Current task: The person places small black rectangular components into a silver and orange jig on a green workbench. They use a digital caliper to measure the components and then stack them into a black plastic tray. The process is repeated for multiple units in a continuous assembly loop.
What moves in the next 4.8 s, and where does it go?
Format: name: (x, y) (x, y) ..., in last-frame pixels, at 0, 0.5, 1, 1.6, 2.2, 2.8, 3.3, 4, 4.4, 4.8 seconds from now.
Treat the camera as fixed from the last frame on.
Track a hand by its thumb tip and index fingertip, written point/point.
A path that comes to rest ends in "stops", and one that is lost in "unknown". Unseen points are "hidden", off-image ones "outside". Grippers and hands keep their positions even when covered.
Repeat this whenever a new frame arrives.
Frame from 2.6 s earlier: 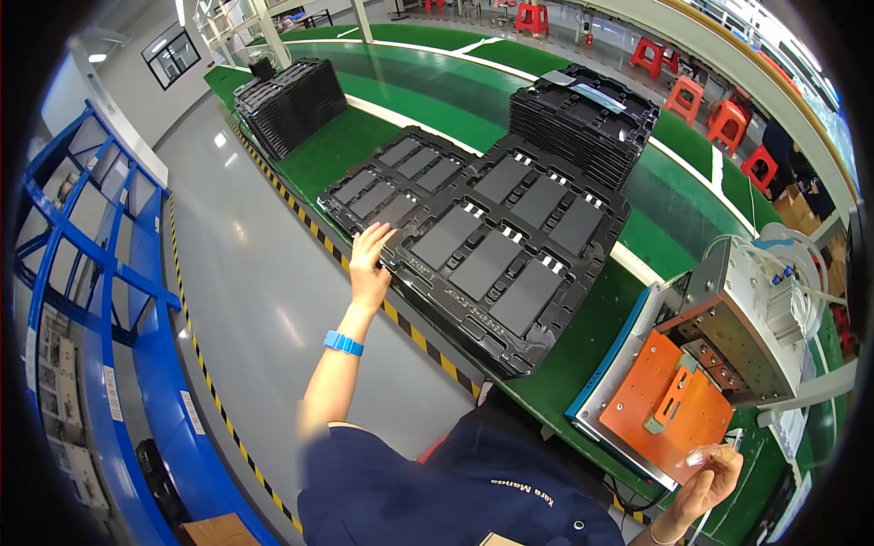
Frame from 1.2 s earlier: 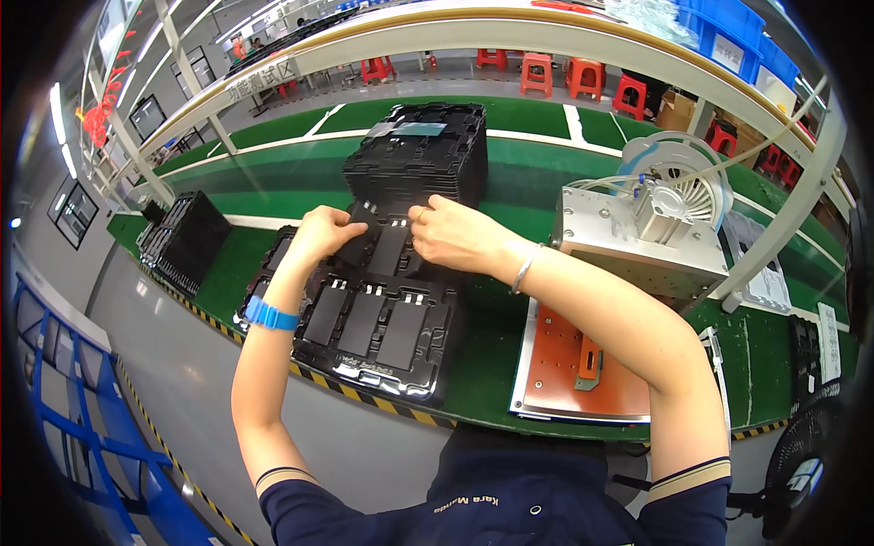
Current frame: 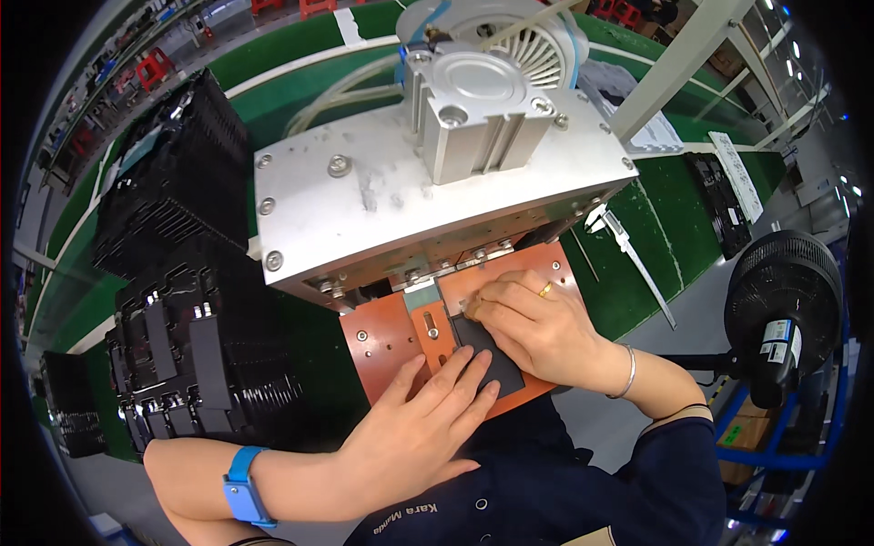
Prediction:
black rectangular battery cell: (208, 359) (208, 359) (208, 359) (208, 359) (208, 359) (208, 359) (208, 359) (296, 413) (493, 345) (488, 352)
black rectangular battery cell: (489, 358) (489, 365) (478, 340) (474, 328) (474, 335) (487, 324) (148, 309) (146, 341) (138, 347) (138, 347)
left hand: (474, 465)/(488, 389) (469, 465)/(487, 395) (478, 467)/(487, 388) (477, 452)/(480, 368) (477, 449)/(479, 370) (471, 395)/(456, 364) (156, 338)/(157, 333) (147, 355)/(130, 322) (325, 449)/(282, 373) (476, 463)/(494, 379)
right hand: (494, 325)/(475, 308) (487, 333)/(466, 317) (507, 398)/(503, 358) (501, 376)/(497, 334) (501, 374)/(491, 342) (512, 333)/(520, 300) (355, 396)/(328, 384) (328, 370)/(283, 373) (526, 344)/(507, 334) (495, 327)/(476, 307)

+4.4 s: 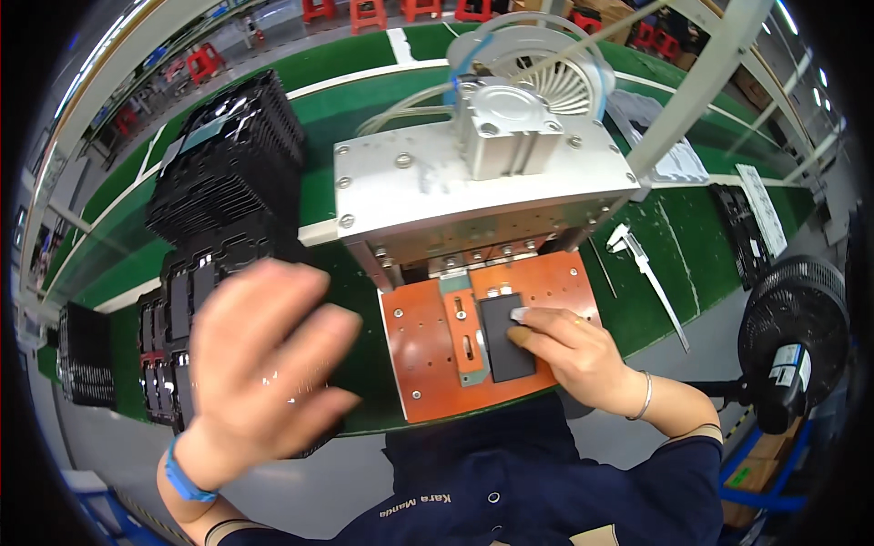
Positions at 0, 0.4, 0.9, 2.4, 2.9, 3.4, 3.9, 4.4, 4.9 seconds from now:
black rectangular battery cell: (507, 337) (502, 341) (503, 339) (493, 326) (496, 309) (468, 365) (419, 379) (221, 299) (212, 315)
left hand: (347, 399)/(324, 324) (480, 450)/(506, 371) (478, 458)/(506, 375) (488, 443)/(497, 364) (479, 372)/(473, 348) (466, 365)/(466, 363) (425, 372)/(411, 379) (235, 271)/(219, 287) (231, 289)/(197, 273)
right hand: (538, 344)/(521, 330) (511, 324)/(495, 304) (503, 323)/(486, 306) (518, 367)/(507, 336) (523, 325)/(524, 281) (506, 324)/(494, 323) (494, 349)/(463, 323) (451, 440)/(423, 424) (252, 391)/(239, 378)

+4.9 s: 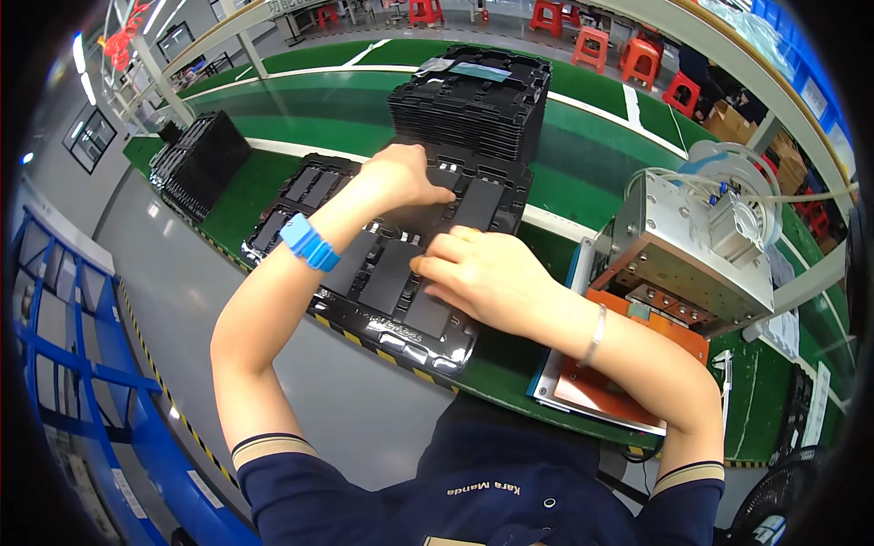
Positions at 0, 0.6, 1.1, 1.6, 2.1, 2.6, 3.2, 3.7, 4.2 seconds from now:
black rectangular battery cell: (434, 198) (430, 194) (496, 210) (505, 205) stops
black rectangular battery cell: (388, 276) (374, 285) (629, 360) (641, 378) (640, 382) (636, 373) (641, 351) (637, 360) (647, 365)
left hand: (444, 204)/(411, 171) (440, 186)/(405, 183) (494, 190)/(466, 194) (581, 443)/(628, 398) (574, 452)/(625, 403) (576, 455)/(620, 402) (587, 442)/(623, 385) (590, 437)/(622, 388) (638, 375)/(622, 369)
right hand: (434, 293)/(431, 275) (395, 284)/(398, 274) (639, 368)/(640, 355) (648, 371)/(648, 350) (644, 373)/(645, 348) (630, 423)/(646, 390) (633, 401)/(647, 374) (655, 400)/(665, 358) (647, 391)/(664, 371)

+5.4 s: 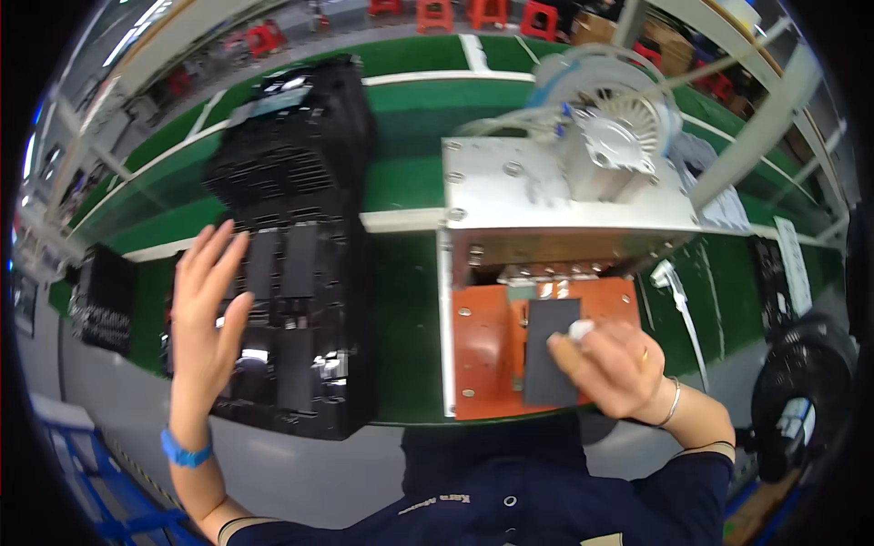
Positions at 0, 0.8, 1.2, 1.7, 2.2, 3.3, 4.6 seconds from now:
black rectangular battery cell: (550, 352) (558, 351) (560, 350) (551, 320) (550, 333) (565, 337) (248, 347)
left hand: (252, 296)/(246, 239) (517, 454)/(551, 387) (519, 451)/(551, 385) (524, 441)/(546, 364) (527, 440)/(545, 370) (534, 355)/(530, 341) (278, 256)/(242, 268)
right hand: (565, 353)/(548, 341) (565, 330)/(554, 305) (563, 335)/(551, 310) (562, 380)/(564, 342) (563, 382)/(565, 345) (578, 353)/(595, 322) (545, 418)/(538, 402)

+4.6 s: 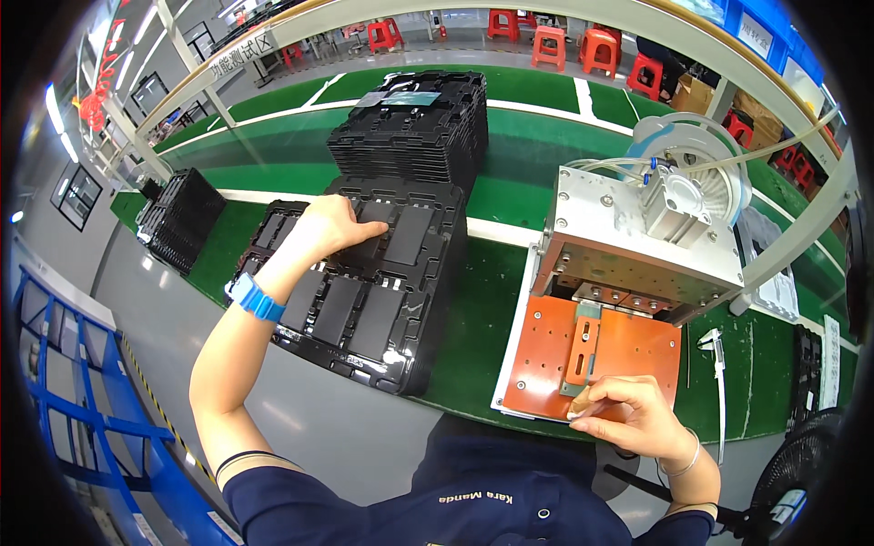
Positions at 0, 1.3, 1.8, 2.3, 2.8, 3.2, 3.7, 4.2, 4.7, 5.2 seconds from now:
black rectangular battery cell: (370, 228) (599, 374) (596, 384) (598, 375) (600, 352) (592, 371) (588, 383) (603, 348) (610, 362) (353, 206)
left hand: (381, 232)/(342, 232) (542, 453)/(592, 397) (539, 461)/(588, 405) (543, 463)/(587, 404) (553, 444)/(590, 383) (555, 448)/(585, 393) (552, 448)/(580, 396) (557, 436)/(590, 385) (594, 365)/(576, 359) (358, 210)/(356, 202)
right hand: (577, 426)/(575, 410) (619, 364)/(626, 356) (612, 362)/(608, 338) (604, 408)/(615, 374) (597, 398)/(609, 369) (596, 403)/(605, 375) (597, 400)/(606, 377) (608, 409)/(609, 364) (620, 374)/(638, 356) (578, 404)/(581, 382)

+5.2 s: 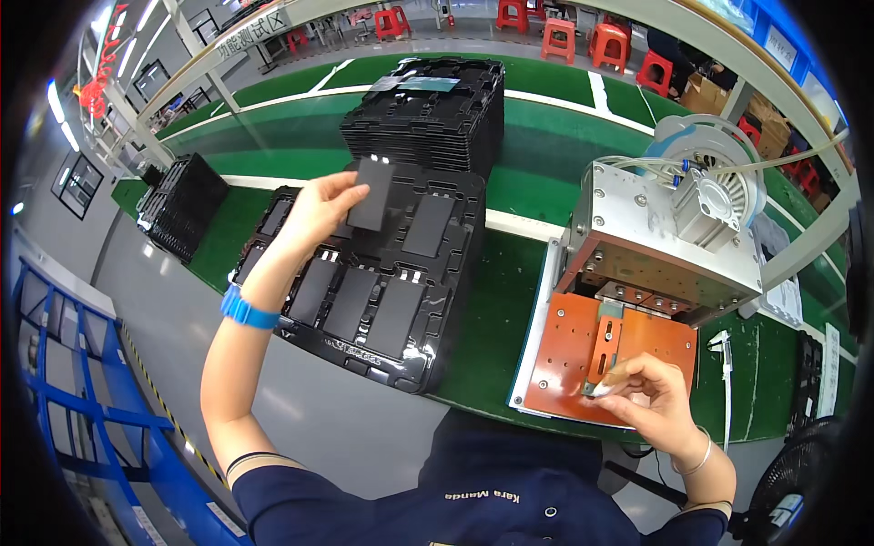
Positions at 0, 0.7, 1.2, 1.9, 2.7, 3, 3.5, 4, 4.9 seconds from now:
black rectangular battery cell: (313, 289) (318, 283) (316, 283) (412, 211) (460, 213) stops
black rectangular battery cell: (370, 194) (387, 215) stops
black rectangular battery cell: (393, 317) (393, 326) (392, 329) (382, 331) (625, 370) (619, 378) stops
left hand: (374, 198)/(371, 189) (328, 293)/(293, 278) (328, 293)/(284, 296) (410, 204)/(383, 220) (568, 423)/(603, 383) (560, 454)/(609, 398) stops
right hand: (599, 403)/(603, 382) (418, 307)/(409, 297) (399, 309)/(396, 301) (399, 312)/(404, 303) (634, 381)/(630, 361) (627, 365)/(627, 340) (626, 365)/(627, 339) (631, 357)/(630, 339) (623, 364)/(622, 339)

